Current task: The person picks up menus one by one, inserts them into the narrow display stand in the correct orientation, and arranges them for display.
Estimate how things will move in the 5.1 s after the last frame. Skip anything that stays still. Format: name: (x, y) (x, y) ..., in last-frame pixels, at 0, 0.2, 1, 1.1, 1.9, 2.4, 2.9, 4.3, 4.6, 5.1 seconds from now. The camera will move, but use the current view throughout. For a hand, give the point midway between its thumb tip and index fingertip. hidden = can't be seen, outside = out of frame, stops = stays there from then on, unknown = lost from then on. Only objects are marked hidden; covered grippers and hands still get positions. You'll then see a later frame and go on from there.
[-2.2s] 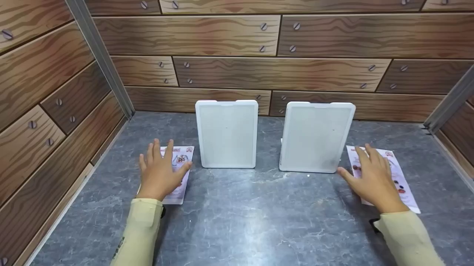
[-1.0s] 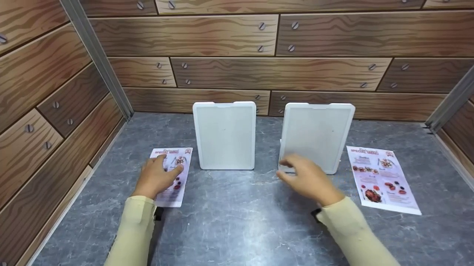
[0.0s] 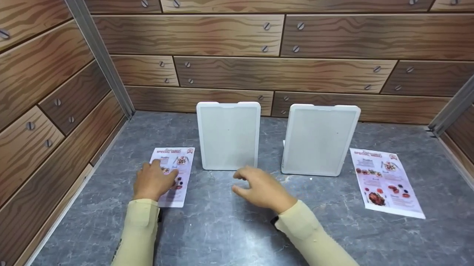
printed paper menu: (169, 176) (169, 176) (169, 176) (169, 176) (168, 184) (167, 186) (169, 186) (168, 179) (169, 177) (169, 175)
left hand: (176, 169) (171, 171) (164, 177) (164, 177) (166, 183) (166, 185) (154, 177) (158, 177) (158, 175) (156, 170)
right hand: (240, 185) (237, 189) (235, 194) stops

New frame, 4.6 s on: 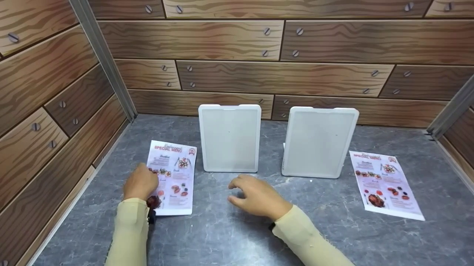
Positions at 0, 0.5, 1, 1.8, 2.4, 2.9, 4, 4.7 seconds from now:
printed paper menu: (170, 178) (170, 176) (169, 175) (167, 168) (179, 155) (211, 150) (255, 150) (265, 157)
left hand: (159, 176) (158, 171) (157, 169) (154, 161) (165, 150) (195, 144) (237, 148) (245, 154)
right hand: (236, 196) (237, 195) (238, 193) (238, 191) (244, 180) (260, 167) (290, 161) (295, 162)

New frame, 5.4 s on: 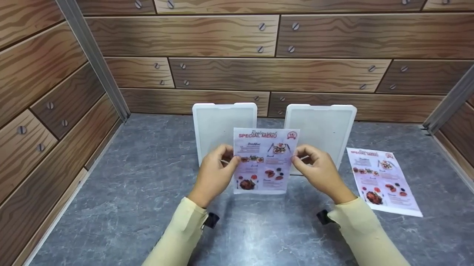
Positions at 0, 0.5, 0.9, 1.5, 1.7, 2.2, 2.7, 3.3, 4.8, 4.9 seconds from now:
printed paper menu: (264, 161) (267, 155) (267, 159) (267, 156) (270, 155) (271, 152) (272, 153) (271, 151) (270, 157) (274, 155)
left hand: (247, 159) (248, 161) (248, 161) (249, 165) (253, 171) (255, 177) (252, 178) (254, 173) (252, 162) (248, 154)
right hand: (298, 162) (299, 158) (293, 161) (296, 160) (297, 157) (299, 154) (302, 152) (300, 155) (298, 155) (301, 152)

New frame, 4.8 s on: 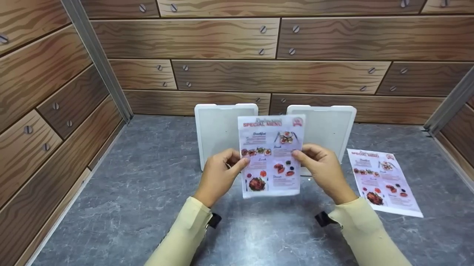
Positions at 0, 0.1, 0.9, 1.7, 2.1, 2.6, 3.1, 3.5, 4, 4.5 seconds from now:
printed paper menu: (271, 157) (275, 155) (288, 145) (294, 141) (295, 141) (294, 141) (294, 141) (286, 144) (273, 158) (275, 149)
white display stand: (227, 138) (227, 138) (227, 138) (228, 139) (234, 140) (242, 142) (248, 143) (240, 139) stops
left hand: (253, 162) (249, 154) (205, 148) (211, 154) (216, 155) (223, 157) (227, 157) (229, 144) (264, 178) (257, 177)
right hand: (299, 155) (302, 152) (312, 144) (318, 141) (319, 141) (319, 141) (318, 141) (311, 145) (299, 152) (300, 152)

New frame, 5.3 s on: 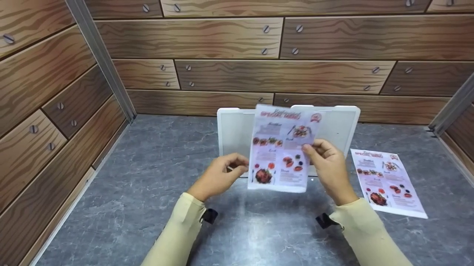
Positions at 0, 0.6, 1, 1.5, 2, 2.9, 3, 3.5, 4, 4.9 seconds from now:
printed paper menu: (282, 149) (270, 165) (272, 178) (263, 170) (269, 158) (276, 144) (277, 144) (291, 138) (295, 112) (290, 59)
left hand: (255, 171) (252, 166) (256, 168) (249, 155) (254, 163) (257, 169) (257, 168) (232, 137) (228, 130) (227, 120)
right hand: (308, 149) (296, 164) (292, 161) (292, 164) (299, 156) (304, 151) (305, 150) (319, 136) (326, 100) (318, 64)

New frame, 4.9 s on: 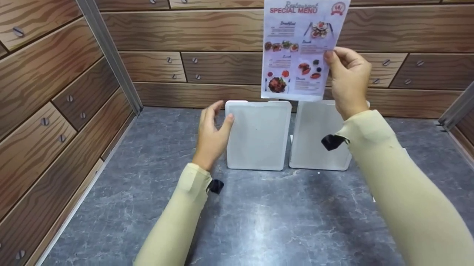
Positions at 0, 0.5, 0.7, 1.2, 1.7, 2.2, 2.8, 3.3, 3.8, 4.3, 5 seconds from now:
printed paper menu: (299, 52) (301, 53) (297, 55) (294, 61) (293, 64) (292, 63) (293, 57) (294, 63) (294, 59) (294, 64) (296, 66)
left hand: (235, 113) (267, 102) (267, 104) (263, 106) (266, 104) (264, 104) (264, 101) (265, 105) (266, 100) stops
right hand: (329, 56) (329, 57) (325, 57) (322, 66) (320, 66) (319, 68) (321, 62) (321, 67) (320, 68) (321, 72) (323, 73)

